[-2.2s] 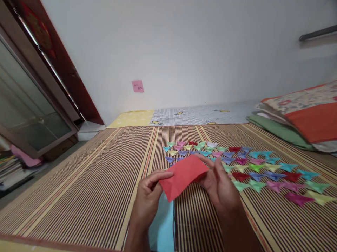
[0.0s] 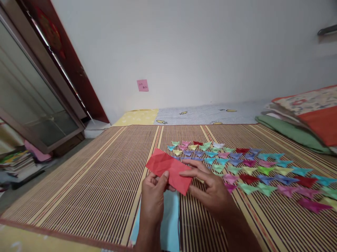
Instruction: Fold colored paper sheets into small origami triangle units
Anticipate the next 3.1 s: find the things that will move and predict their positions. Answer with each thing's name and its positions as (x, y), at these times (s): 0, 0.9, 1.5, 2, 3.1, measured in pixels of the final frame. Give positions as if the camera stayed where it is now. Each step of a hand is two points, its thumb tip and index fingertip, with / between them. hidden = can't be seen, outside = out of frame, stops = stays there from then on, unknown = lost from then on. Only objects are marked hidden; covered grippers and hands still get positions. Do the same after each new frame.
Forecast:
red paper sheet: (170, 170) (168, 162) (185, 171) (181, 176) (173, 168)
left hand: (171, 169)/(169, 173) (174, 169)/(171, 164) (188, 179)/(190, 178) (181, 178)/(183, 176) (178, 172)/(176, 168)
right hand: (187, 181)/(181, 177) (187, 170)/(190, 166) (194, 170)/(195, 170) (187, 180)/(187, 185) (191, 172)/(193, 173)

